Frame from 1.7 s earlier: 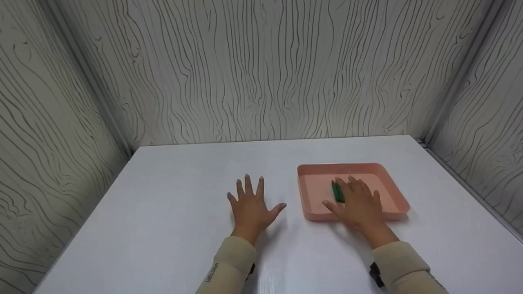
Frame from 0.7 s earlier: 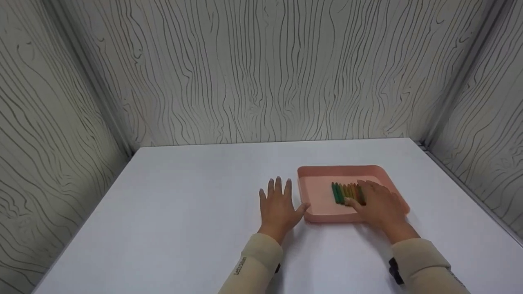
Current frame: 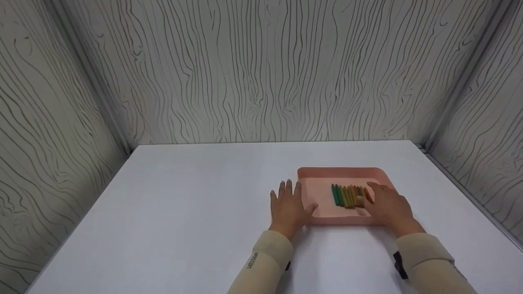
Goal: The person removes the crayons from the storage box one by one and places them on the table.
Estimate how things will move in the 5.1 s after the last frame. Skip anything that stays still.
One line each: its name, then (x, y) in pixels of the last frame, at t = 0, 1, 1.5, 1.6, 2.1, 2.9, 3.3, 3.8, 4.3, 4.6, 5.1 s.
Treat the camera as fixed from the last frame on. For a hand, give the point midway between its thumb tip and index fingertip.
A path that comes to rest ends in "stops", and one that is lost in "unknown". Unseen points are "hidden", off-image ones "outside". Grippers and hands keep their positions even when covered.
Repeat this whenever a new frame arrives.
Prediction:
pink plastic tray: (350, 195) (350, 195) (340, 198) (337, 198) (326, 202) (309, 207) (299, 211) (293, 212) stops
red crayon: (368, 195) (368, 195) (360, 198) (357, 199) (346, 201) (333, 197) (342, 193) (349, 201) (347, 211) stops
left hand: (313, 199) (308, 201) (301, 205) (298, 205) (285, 209) (265, 216) (254, 219) (247, 221) stops
right hand: (368, 198) (375, 201) (368, 205) (365, 206) (353, 210) (340, 205) (348, 201) (356, 209) (355, 218) (354, 220) (352, 221)

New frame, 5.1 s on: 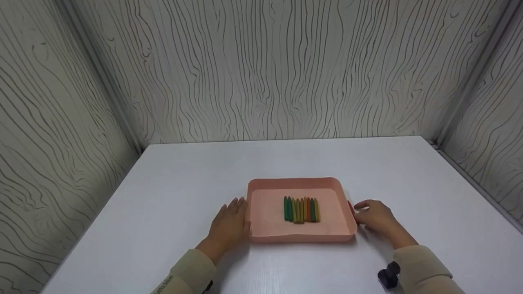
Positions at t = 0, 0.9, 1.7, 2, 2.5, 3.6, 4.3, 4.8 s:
right hand: (359, 219) (367, 201) (355, 184) (346, 185) (330, 193) (325, 209) (323, 216) (319, 219)

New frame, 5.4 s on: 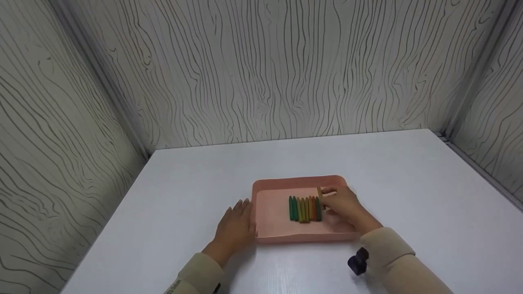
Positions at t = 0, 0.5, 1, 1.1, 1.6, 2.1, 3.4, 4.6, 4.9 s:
yellow crayon: (321, 198) (333, 186) (356, 186) (360, 188) (367, 204) (366, 210) stops
right hand: (326, 201) (337, 189) (361, 193) (365, 196) (372, 211) (371, 214) (381, 199) (354, 179) (344, 184)

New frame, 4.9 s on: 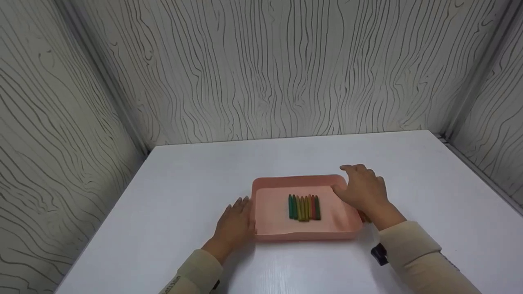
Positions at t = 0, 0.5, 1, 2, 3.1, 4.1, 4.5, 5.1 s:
dark green crayon: (318, 207) (318, 207) (318, 207) (317, 206) (320, 203) (335, 182) (355, 183) (370, 200)
right hand: (344, 183) (332, 194) (326, 204) (325, 216) (327, 213) (343, 191) (363, 193) (378, 211)

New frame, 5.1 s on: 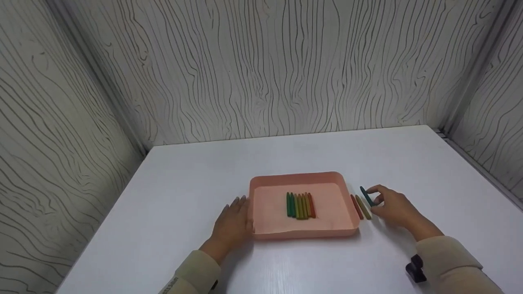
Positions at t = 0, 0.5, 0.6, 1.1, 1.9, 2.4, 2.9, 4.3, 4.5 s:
dark green crayon: (367, 197) (369, 205) stops
right hand: (376, 208) (378, 214) (378, 215) (378, 209) (364, 185) (349, 181) (332, 187) (320, 208) (320, 210)

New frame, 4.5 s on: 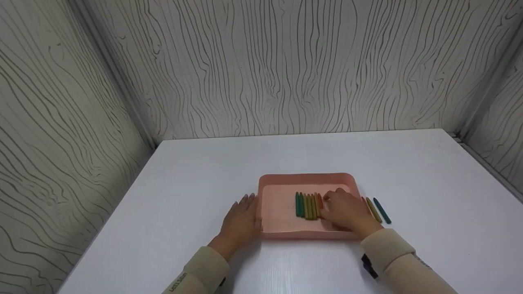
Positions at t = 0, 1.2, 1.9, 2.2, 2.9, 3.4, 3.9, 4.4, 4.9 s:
red crayon: (320, 204) (318, 202) (324, 190) (336, 183) (373, 186) (383, 198) (385, 208) stops
right hand: (329, 211) (326, 214) (329, 201) (344, 194) (381, 198) (392, 210) (395, 218) (394, 218) (394, 210)

